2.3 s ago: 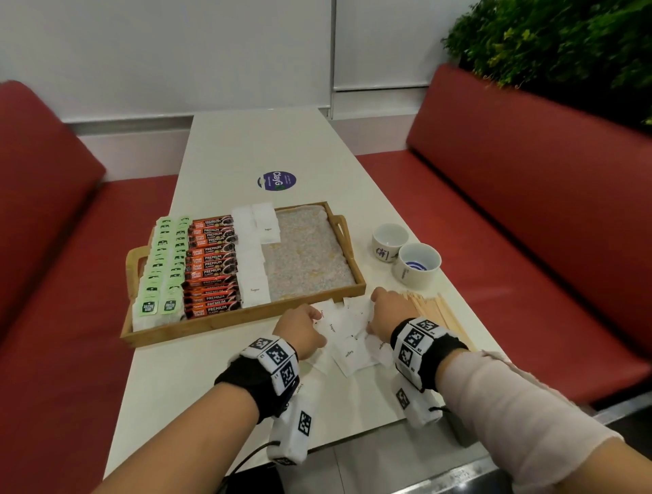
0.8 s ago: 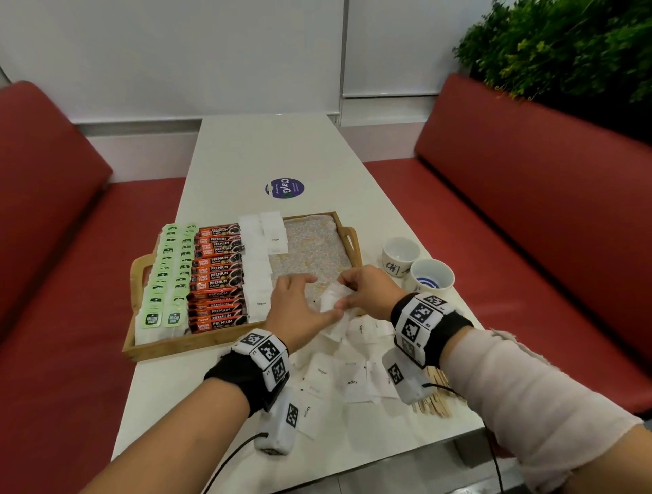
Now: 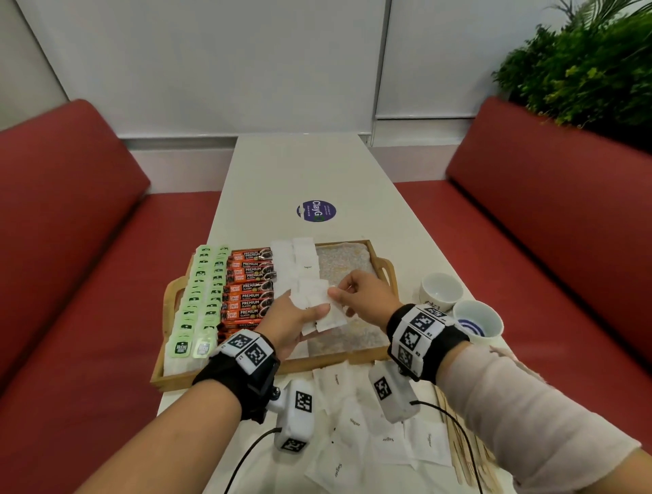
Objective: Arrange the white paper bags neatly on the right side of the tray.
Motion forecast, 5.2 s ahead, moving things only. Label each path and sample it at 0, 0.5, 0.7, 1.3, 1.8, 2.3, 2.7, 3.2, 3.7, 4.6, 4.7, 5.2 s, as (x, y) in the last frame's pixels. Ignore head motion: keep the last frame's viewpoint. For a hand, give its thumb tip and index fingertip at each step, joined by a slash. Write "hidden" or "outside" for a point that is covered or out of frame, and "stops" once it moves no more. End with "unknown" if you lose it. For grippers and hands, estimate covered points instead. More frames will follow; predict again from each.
white sugar packet: (328, 309) (313, 266) (317, 265) (309, 274) (308, 275) hidden hidden hidden hidden hidden hidden hidden
white sugar packet: hidden hidden hidden hidden (281, 273) (291, 278) (309, 264) (309, 281) (307, 281) hidden hidden hidden
white sugar packet: hidden hidden hidden hidden hidden hidden (273, 256) (274, 257) (283, 262) (314, 281) (312, 284) (312, 287)
bunch of white sugar packets: (313, 301) (286, 273) (271, 268) (267, 264) (273, 262) (275, 264) (257, 259) (256, 258) (263, 262) (260, 264) (260, 264) (269, 262)
left hand: (330, 309)/(327, 288) (291, 263)/(295, 258) (275, 257)/(280, 255) (274, 255)/(277, 252) (278, 265)/(286, 256) (289, 264)/(289, 255) (266, 256)/(258, 252) (268, 256)/(257, 255) (275, 262)/(268, 260) (259, 257)/(265, 260) (259, 258)/(264, 262) (271, 264)/(273, 255)
right hand: (327, 288)/(339, 291) (322, 269)/(325, 273) (326, 267)/(328, 270) (315, 280)/(319, 278) (312, 266)/(317, 272) (295, 273)/(301, 274) (320, 264)/(321, 267) (318, 279)/(321, 280) (297, 255)/(300, 263) (323, 280)/(327, 278) (320, 281)/(325, 281) (316, 272)/(323, 280)

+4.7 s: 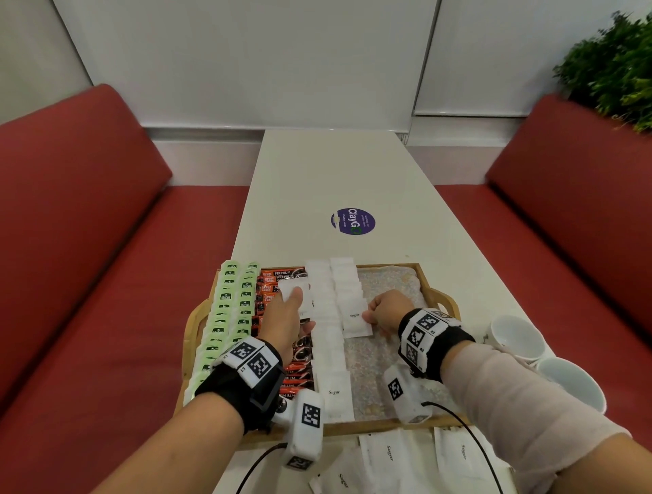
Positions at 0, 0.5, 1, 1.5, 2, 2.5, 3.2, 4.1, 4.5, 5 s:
bunch of white sugar packets: (295, 292) (307, 292) (332, 291) (360, 309) (354, 326) stops
bunch of white sugar packets: hidden hidden hidden hidden hidden hidden (383, 455) (371, 452) (371, 435) (381, 420)
left hand: (296, 286)/(300, 289) (310, 295)/(312, 284) (331, 296)/(325, 285) (313, 302)/(314, 288) (313, 306)/(314, 291) (319, 312)/(322, 301) (346, 445)/(352, 440) (362, 490)/(342, 452) (382, 472)/(363, 450) (393, 414)/(407, 405)
right hand: (364, 314)/(371, 318) (359, 304)/(367, 313) (346, 293)/(348, 300) (373, 315)/(381, 318) (364, 331)/(373, 334) (368, 326)/(381, 334) (406, 447)/(422, 446) (372, 467)/(374, 445) (369, 457)/(372, 426) (383, 415)/(380, 400)

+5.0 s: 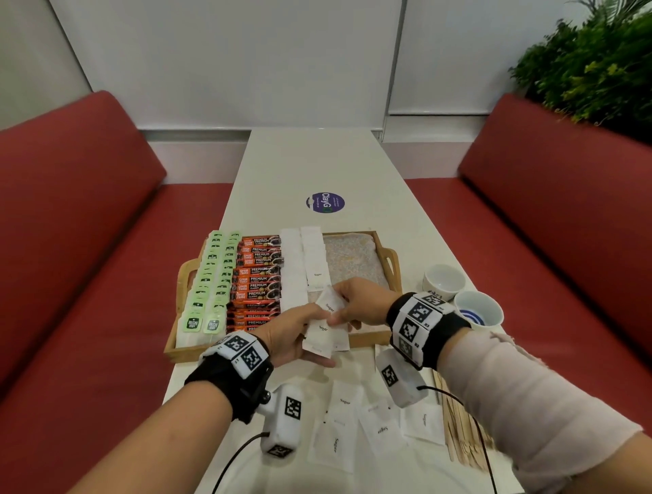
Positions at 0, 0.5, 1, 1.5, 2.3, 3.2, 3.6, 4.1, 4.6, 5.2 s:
white sugar packet: hidden (314, 292) (312, 278) (322, 263) (317, 285) (328, 293) hidden hidden hidden hidden
white sugar packet: hidden hidden hidden hidden (284, 247) (325, 278) (318, 286) (317, 288) (317, 288) hidden
white sugar packet: hidden hidden hidden hidden hidden hidden hidden (291, 264) (323, 257) (319, 292)
bunch of white sugar packets: (326, 326) (306, 265) (300, 251) (287, 253) (287, 262) (282, 264) (283, 266) (275, 260) (284, 268) (282, 269)
left hand: (331, 315)/(345, 312) (313, 271)/(317, 260) (307, 258)/(312, 249) (287, 247)/(291, 246) (288, 253)/(291, 247) (279, 258)/(281, 251) (280, 264)/(285, 254) (291, 265)/(287, 250) (279, 261)/(280, 253) (277, 264)/(280, 254)
right hand: (326, 321)/(326, 313) (315, 283)/(328, 272) (308, 271)/(323, 265) (326, 258)/(336, 258) (323, 272)/(329, 274) (330, 270)/(332, 271) (322, 283)/(324, 276) (316, 253)/(322, 264) (333, 252)/(333, 257) (326, 288)/(328, 284)

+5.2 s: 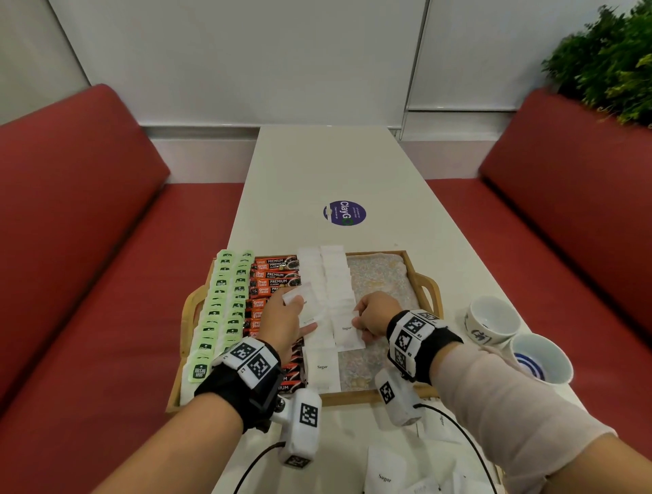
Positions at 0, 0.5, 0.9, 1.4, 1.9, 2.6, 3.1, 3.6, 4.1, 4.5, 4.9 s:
bunch of white sugar packets: (304, 305) (317, 307) (337, 315) (352, 337) (348, 342) stops
bunch of white sugar packets: hidden hidden hidden hidden hidden outside (384, 491) (380, 484) (362, 478) (337, 443) (329, 439)
left hand: (298, 298)/(301, 285) (313, 299)/(312, 294) (334, 306)/(326, 300) (317, 299)/(316, 293) (317, 305)/(317, 298) (375, 447)/(366, 413) outside/(356, 441) (365, 483)/(358, 473) (354, 453)/(357, 463) (337, 447)/(339, 432) (331, 445)/(328, 424)
right hand: (353, 324)/(357, 320) (341, 307)/(347, 305) (344, 315)/(354, 321) (362, 334)/(369, 337) (350, 337)/(364, 336) (407, 456)/(413, 430) outside/(419, 480) (389, 491)/(393, 466) (375, 470)/(377, 471) (367, 462)/(402, 426) (369, 476)/(391, 446)

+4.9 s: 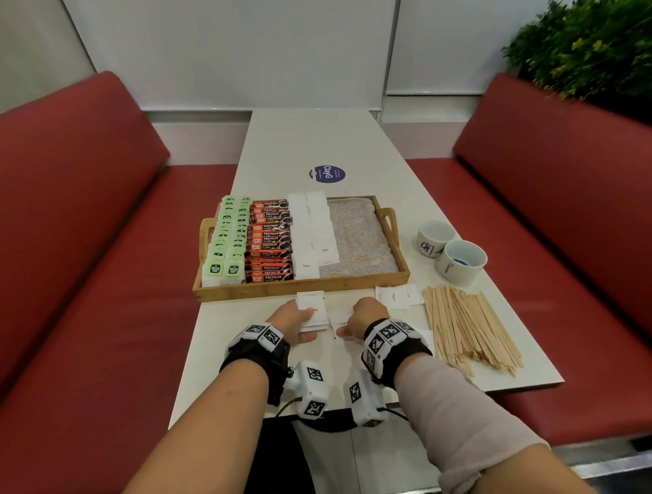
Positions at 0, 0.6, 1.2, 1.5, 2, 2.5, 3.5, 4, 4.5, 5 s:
white sugar packet: (341, 323) (332, 294) (339, 241) (327, 255) (328, 257) hidden hidden hidden hidden hidden
white sugar packet: hidden hidden hidden hidden (310, 240) (325, 227) (329, 257) (327, 260) hidden hidden
bunch of white sugar packets: (312, 311) (311, 306) (294, 236) (289, 234) (293, 238) (300, 236) (295, 239) (303, 238) (329, 260) (328, 264)
left hand: (313, 312)/(311, 306) (313, 306)/(319, 295) (294, 238)/(291, 227) (289, 234)/(286, 225) (305, 239)/(298, 229) (305, 232)/(305, 227) (291, 231)/(292, 227) (298, 229)/(302, 234) (304, 238)/(304, 230) (310, 240)/(310, 232)
right hand: (340, 330)/(357, 317) (339, 297)/(339, 297) (348, 244)/(347, 244) (335, 254)/(337, 253) (329, 226)/(329, 229) (331, 231)/(329, 230) (334, 261)/(341, 259) (327, 242)/(330, 242) (337, 257)/(339, 258) (342, 253)/(347, 253)

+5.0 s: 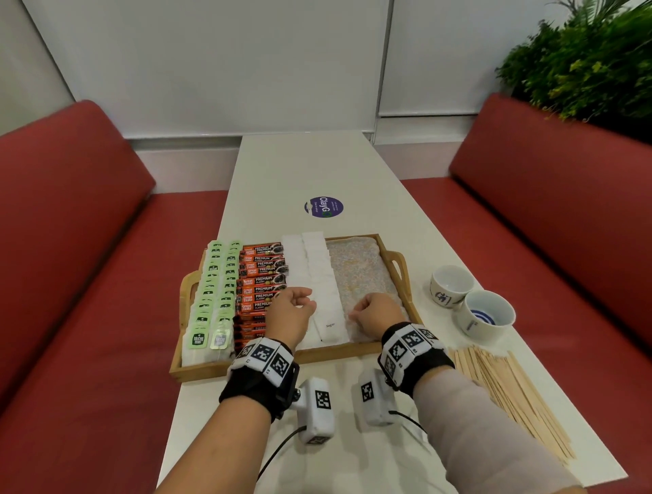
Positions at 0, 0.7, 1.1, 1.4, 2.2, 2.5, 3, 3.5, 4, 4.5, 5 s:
bunch of white sugar packets: hidden (432, 422) (432, 423) (425, 414) (383, 383) (377, 381) (368, 374) (372, 356) (350, 321) (300, 294) (280, 284)
white sugar packet: hidden hidden hidden hidden hidden hidden hidden hidden (368, 325) (333, 295) (329, 326)
left hand: (311, 299)/(310, 290) (396, 373)/(396, 364) (436, 428)/(410, 386) (421, 424)/(396, 398) (365, 373)/(352, 357) (363, 387)/(351, 366) (364, 385)/(350, 367) (383, 369)/(365, 349) (373, 334)/(368, 311) (303, 290)/(306, 280) (280, 281)/(279, 275)
right hand: (348, 313)/(354, 314) (449, 395)/(442, 383) (440, 432)/(443, 409) (427, 421)/(437, 399) (407, 386)/(401, 368) (383, 390)/(411, 358) (363, 379)/(371, 369) (375, 358)/(384, 356) (360, 321)/(381, 323) (343, 287)/(344, 286) (337, 316)/(341, 316)

